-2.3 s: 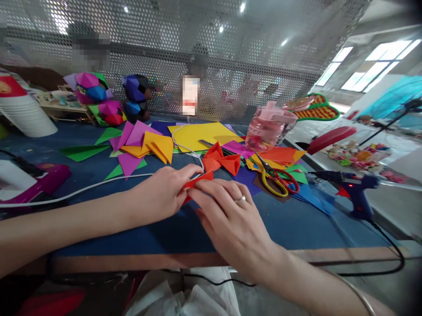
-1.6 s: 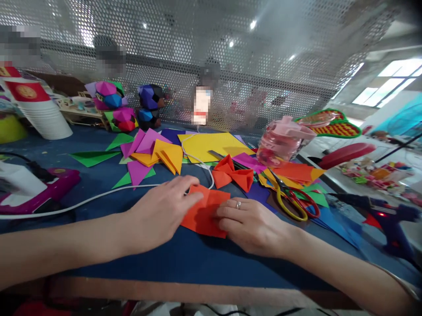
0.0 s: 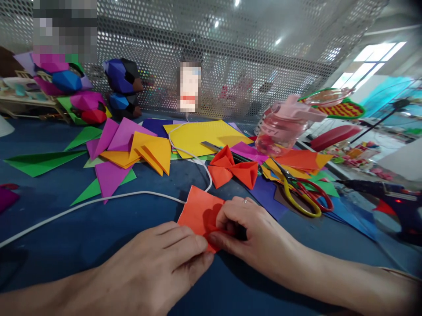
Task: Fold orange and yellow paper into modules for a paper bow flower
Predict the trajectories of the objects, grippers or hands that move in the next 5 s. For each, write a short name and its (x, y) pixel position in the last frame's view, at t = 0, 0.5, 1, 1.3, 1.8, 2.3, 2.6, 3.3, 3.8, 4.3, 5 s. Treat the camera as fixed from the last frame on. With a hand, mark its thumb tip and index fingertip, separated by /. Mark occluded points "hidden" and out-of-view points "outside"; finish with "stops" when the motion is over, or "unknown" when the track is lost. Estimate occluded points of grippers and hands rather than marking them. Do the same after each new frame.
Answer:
orange paper sheet: (202, 219) (206, 218) (208, 221) (206, 224) (211, 228) (210, 231) (210, 231) (212, 231) (210, 231) (210, 229) (205, 227)
left hand: (210, 280)/(217, 258) (209, 273)/(228, 264) (198, 269)/(219, 284) (162, 238)/(206, 241) (180, 238)/(198, 259) (204, 242)/(205, 241) (200, 236)/(201, 244) (198, 235)/(200, 244) (195, 234)/(193, 234) (201, 247)/(201, 251) (200, 294)/(196, 252)
right hand: (213, 232)/(224, 235) (211, 236)/(221, 224) (227, 227)/(223, 225) (236, 234)/(209, 248) (235, 255)/(206, 262) (233, 276)/(202, 275) (233, 274)/(200, 274) (237, 280)/(204, 278) (237, 285)/(202, 276) (240, 289)/(202, 270) outside/(194, 282)

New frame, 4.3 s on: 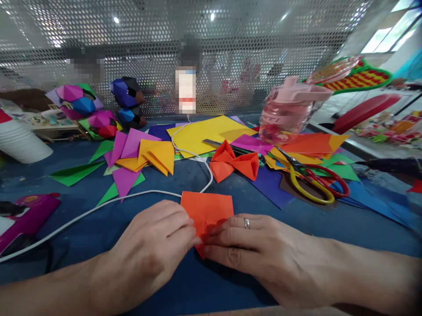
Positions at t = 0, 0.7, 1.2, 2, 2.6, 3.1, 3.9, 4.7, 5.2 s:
orange paper sheet: (207, 219) (203, 218) (203, 218) (205, 221) (207, 220) (214, 243) (209, 241) (206, 239) (206, 238)
left hand: (197, 234)/(201, 239) (194, 271)/(197, 240) (199, 281)/(196, 238) (202, 263)/(206, 251) (199, 261)/(212, 247) (200, 267)/(203, 250) (211, 308)/(219, 283) (212, 307)/(222, 281) (213, 313)/(222, 282)
right hand: (237, 271)/(200, 254) (225, 315)/(195, 265) (222, 303)/(195, 265) (240, 207)/(214, 206) (239, 207)/(214, 198) (237, 258)/(227, 261) (225, 261)/(227, 258) (211, 243)/(224, 244) (210, 242)/(226, 242)

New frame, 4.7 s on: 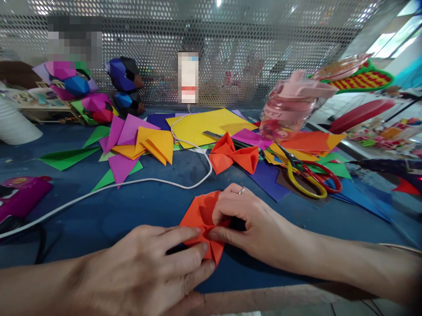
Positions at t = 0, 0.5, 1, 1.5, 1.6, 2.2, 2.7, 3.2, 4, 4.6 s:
orange paper sheet: (204, 226) (205, 225) (205, 223) (206, 223) (206, 223) (206, 224) (212, 225) (215, 223) (210, 234) (201, 226)
left hand: (210, 287)/(219, 265) (211, 292)/(219, 266) (217, 304)/(225, 263) (208, 285)/(222, 266) (207, 285)/(225, 264) (205, 280)/(219, 268) (210, 293)/(221, 274) (204, 263)/(213, 242) (202, 263)/(207, 260) (205, 293)/(205, 274)
right hand: (208, 231)/(222, 232) (208, 230)/(224, 230) (209, 227)/(224, 229) (209, 230)/(221, 215) (208, 230)/(220, 207) (217, 212)/(222, 193) (218, 198)/(215, 188) (241, 201)/(222, 207) (237, 250)/(223, 254) (211, 231)/(222, 233)

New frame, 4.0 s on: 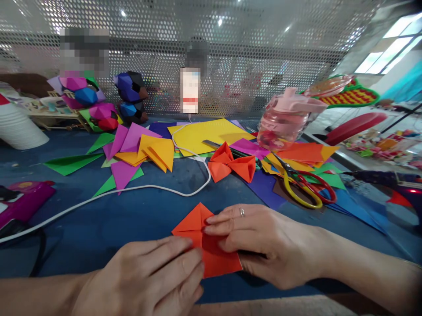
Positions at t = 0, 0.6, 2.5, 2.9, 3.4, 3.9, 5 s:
orange paper sheet: (206, 241) (198, 234) (201, 234) (200, 233) (199, 230) (200, 231) (204, 236)
left hand: (198, 271)/(203, 269) (201, 301)/(201, 283) unknown
right hand: (232, 258)/(219, 262) (208, 239)/(219, 241) (208, 240)/(215, 225) (207, 240)/(214, 225) (207, 239)/(214, 225) (209, 245)/(213, 225) (220, 218)/(216, 217)

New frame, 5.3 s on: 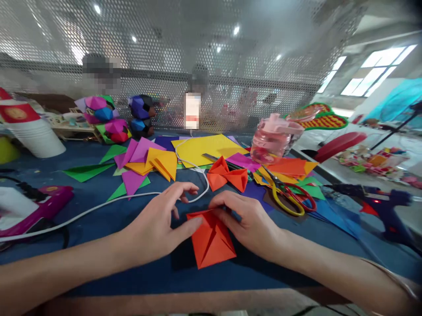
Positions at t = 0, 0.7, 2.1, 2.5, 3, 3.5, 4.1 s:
orange paper sheet: (212, 237) (190, 186) (193, 186) (194, 187) (192, 189) (199, 182) (198, 194)
left hand: (198, 221)/(200, 199) (193, 176)/(194, 174) (182, 174)/(184, 172) (182, 176)/(185, 175) (183, 174)/(186, 175) (187, 185)/(186, 185) (191, 195)/(190, 197)
right hand: (218, 210)/(210, 212) (189, 179)/(191, 189) (198, 186)/(200, 191) (199, 185)/(201, 191) (195, 196)/(195, 196) (200, 188)/(201, 191) (203, 200)/(203, 206)

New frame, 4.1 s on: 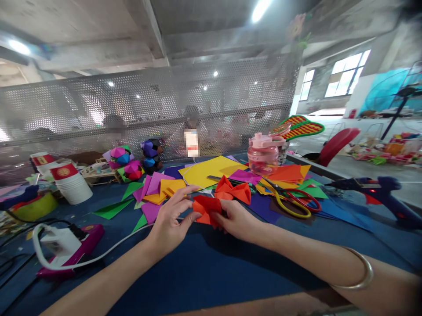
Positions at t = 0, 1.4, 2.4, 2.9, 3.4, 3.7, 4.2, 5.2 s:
orange paper sheet: (207, 211) (204, 212) (198, 220) (196, 219) (191, 216) (191, 216) (191, 217) (199, 200)
left hand: (201, 211)/(201, 214) (207, 220)/(198, 238) (193, 214)/(198, 209) (198, 207)/(196, 207) (194, 204)/(195, 203) (194, 202)/(196, 203) (195, 204)/(195, 205) (201, 209)/(199, 211)
right hand: (213, 217)/(214, 222) (208, 212)/(202, 214) (203, 225)/(206, 229) (200, 233)/(207, 227) (197, 223)/(205, 225) (197, 223)/(208, 226) (200, 226)/(202, 237) (207, 211)/(208, 223)

